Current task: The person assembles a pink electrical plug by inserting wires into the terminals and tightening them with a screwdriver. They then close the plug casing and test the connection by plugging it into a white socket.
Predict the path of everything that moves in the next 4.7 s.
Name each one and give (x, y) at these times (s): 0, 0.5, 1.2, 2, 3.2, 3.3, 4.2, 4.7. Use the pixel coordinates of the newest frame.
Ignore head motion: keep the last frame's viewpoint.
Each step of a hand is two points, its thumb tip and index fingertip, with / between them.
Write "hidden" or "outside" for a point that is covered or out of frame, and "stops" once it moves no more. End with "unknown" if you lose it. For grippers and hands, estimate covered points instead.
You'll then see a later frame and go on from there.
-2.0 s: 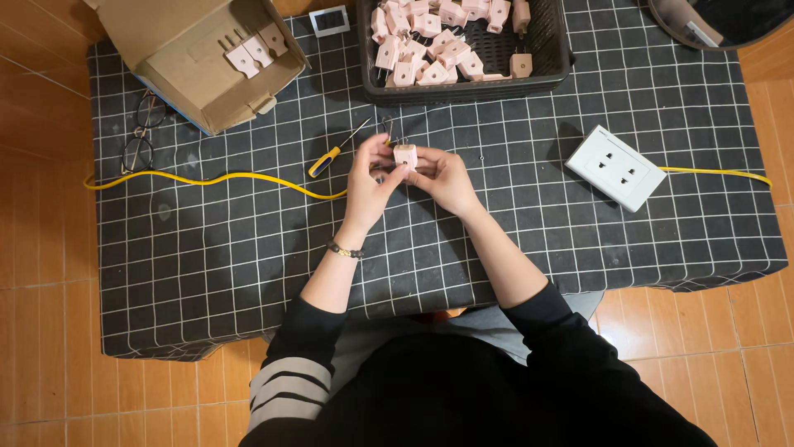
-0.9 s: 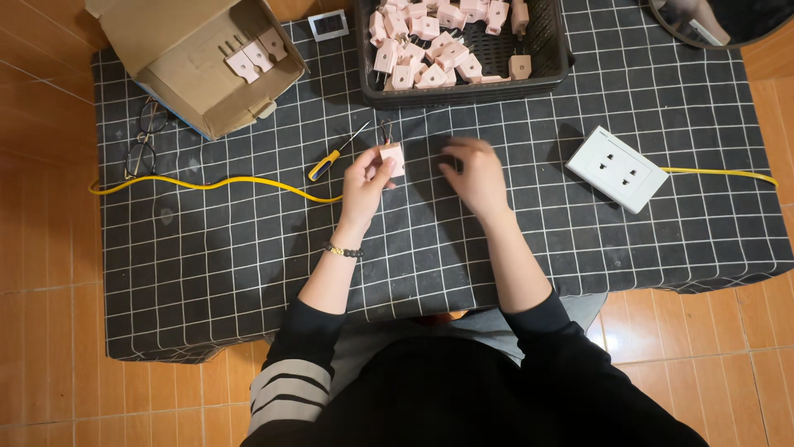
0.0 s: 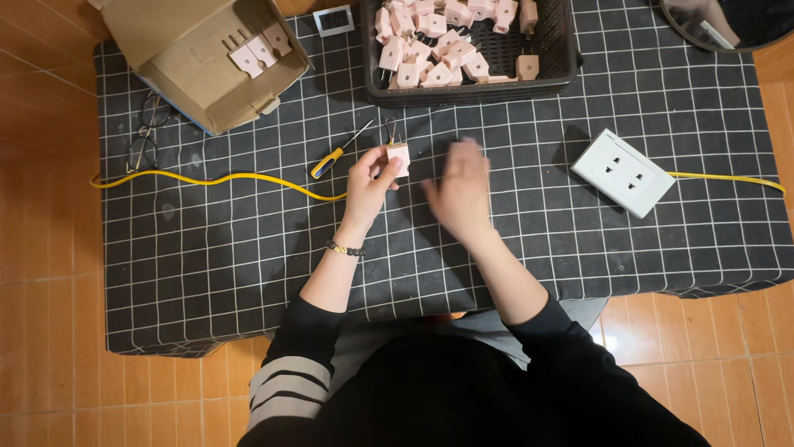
pink two-pin plug: (398, 158) (401, 160) (400, 160) (408, 167) (408, 166) (407, 166) (436, 137) (451, 125)
yellow and blue screwdriver: (336, 154) (336, 154) (336, 154) (336, 154) (336, 154) (336, 154) (339, 151) (364, 155)
left hand: (402, 160)/(396, 147) (405, 160)/(399, 148) (404, 162)/(398, 150) (410, 169)/(409, 153) (410, 169)/(407, 151) (409, 168)/(406, 151) (337, 170)/(335, 144) (358, 147)/(359, 146)
right hand: (425, 183)/(455, 144) (433, 192)/(429, 177) (434, 174)/(438, 167) (417, 161)/(423, 138) (423, 159)/(422, 139) (416, 164)/(417, 139) (436, 145)/(444, 123) (450, 132)/(459, 114)

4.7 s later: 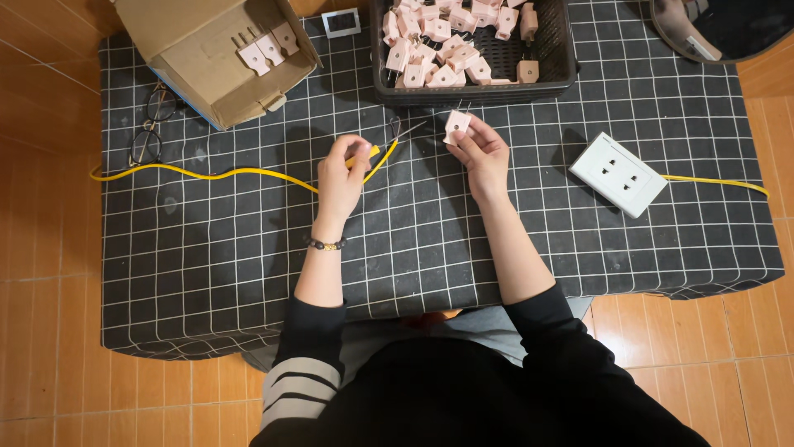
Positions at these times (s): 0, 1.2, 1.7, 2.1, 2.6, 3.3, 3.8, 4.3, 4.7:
yellow and blue screwdriver: (373, 151) (398, 162) stops
left hand: (368, 144)/(368, 143) (401, 167)/(399, 158) (397, 160)/(393, 155) (400, 161)/(392, 152) (391, 156)/(385, 146) (391, 159)/(382, 137) (387, 157)/(382, 137) (394, 161)/(383, 133) (396, 163)/(389, 135)
right hand: (456, 132)/(465, 115) (445, 137)/(460, 115) (444, 143)/(458, 121) stops

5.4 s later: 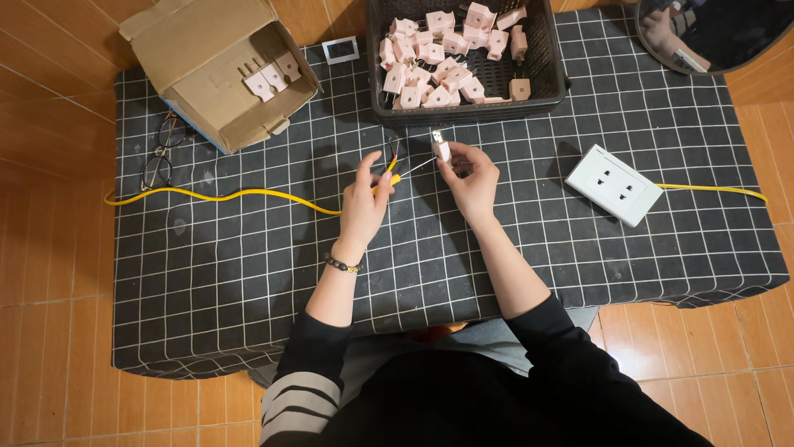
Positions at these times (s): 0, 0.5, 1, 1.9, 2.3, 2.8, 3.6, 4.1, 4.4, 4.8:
pink two-pin plug: (440, 150) (439, 153) (442, 154) (397, 176) (243, 92) (245, 97) stops
yellow and blue screwdriver: (395, 179) (393, 180) (409, 178) (407, 187) (407, 187) (407, 187) (407, 187) (409, 186) (411, 185) (399, 184)
pink plug body: (457, 77) (457, 77) (457, 77) (457, 77) (457, 77) (457, 77) (448, 89) (441, 100) (427, 165) (455, 156)
left hand: (389, 176)/(380, 153) (381, 170)/(379, 161) (401, 185)/(413, 177) (395, 178)/(390, 169) (246, 98)/(228, 87) (235, 99)/(234, 94) (475, 91)/(467, 66) (450, 112)/(437, 82) (420, 193)/(416, 180) (391, 187)/(402, 175)
right hand: (437, 162)/(449, 144) (436, 163)/(448, 145) (441, 164)/(451, 148) (407, 189)/(408, 169) (418, 183)/(412, 181) (413, 187)/(408, 186) (414, 181)/(428, 199) (455, 148)/(440, 131) (430, 161)/(423, 144) (467, 153)/(452, 136)

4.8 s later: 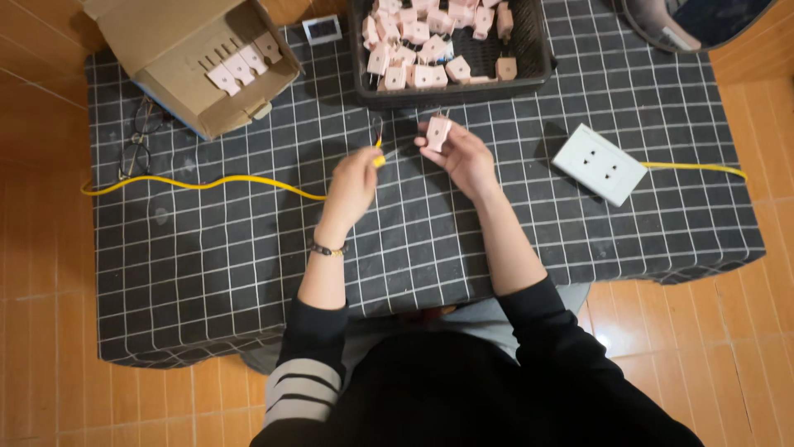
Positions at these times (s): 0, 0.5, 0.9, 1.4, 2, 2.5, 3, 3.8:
yellow and blue screwdriver: (380, 160) (387, 157) (379, 144) (390, 146) (391, 146) (381, 148) stops
pink plug body: (437, 133) (439, 139) (450, 142) (443, 135) (437, 137) stops
left hand: (372, 166)/(384, 153) (392, 166)/(389, 152) (382, 158)/(379, 147) (389, 160)/(390, 152) (386, 163)/(397, 159) (378, 160)/(383, 143) (381, 163)/(386, 151) (374, 154)/(380, 149)
right hand: (449, 129)/(433, 112) (450, 137)/(430, 118) (439, 142)/(432, 122) (461, 125)/(430, 114) (445, 137)/(433, 116) (439, 139)/(437, 117) stops

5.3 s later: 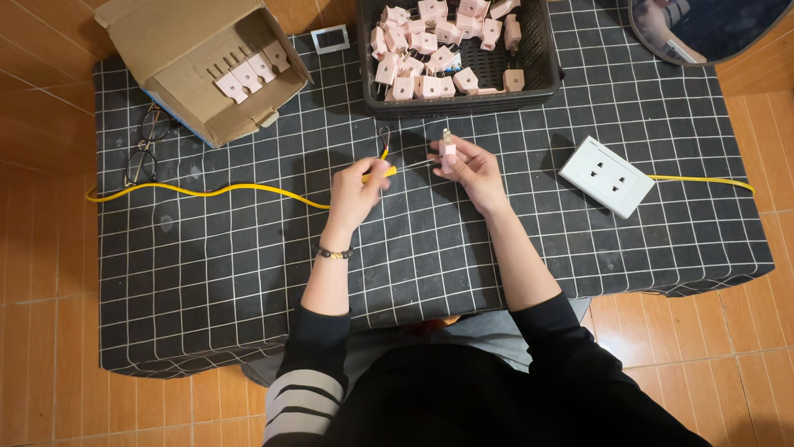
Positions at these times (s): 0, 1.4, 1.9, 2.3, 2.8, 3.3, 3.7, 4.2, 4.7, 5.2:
pink plug cover half: hidden hidden hidden (454, 146) (484, 135) stops
small metal plug pin: hidden hidden hidden hidden hidden hidden (460, 144) (447, 150) (446, 155) (445, 161)
right hand: (447, 156)/(445, 132) (447, 154)/(445, 134) (437, 157)/(451, 135) (449, 148)/(457, 135) (462, 152)/(462, 136) (452, 159)/(450, 154) (460, 146)/(461, 138) (459, 144)/(457, 141) (454, 147)/(452, 143) (448, 155)/(447, 152)

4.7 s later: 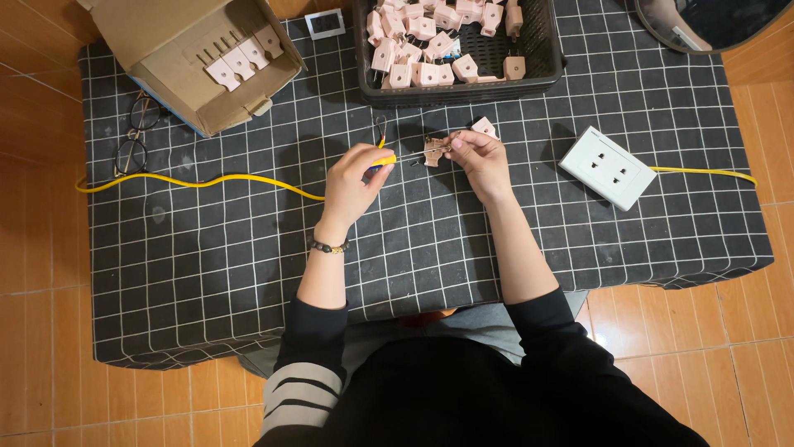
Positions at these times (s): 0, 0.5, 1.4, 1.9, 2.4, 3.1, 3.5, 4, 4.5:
pink plug body: (433, 151) (433, 151) (433, 151) (433, 151) (433, 151) (439, 160) (442, 157) (431, 134) (430, 132)
small metal plug pin: hidden hidden hidden hidden hidden hidden (448, 136) (473, 127) (457, 135)
left hand: (390, 165)/(394, 155) (388, 161)/(390, 163) (383, 162)/(392, 154) (377, 152)/(385, 163) (363, 145)/(372, 151) (371, 150)/(377, 153) (397, 169)/(398, 154) (383, 158)/(380, 148) (388, 161)/(392, 147)
right hand: (454, 138)/(451, 133) (447, 146)/(446, 143) (448, 143)/(448, 140) (445, 145)/(446, 140) (450, 154)/(452, 139) (428, 164)/(428, 141) (454, 142)/(454, 132) (476, 129)/(468, 127) (468, 131)/(462, 131)

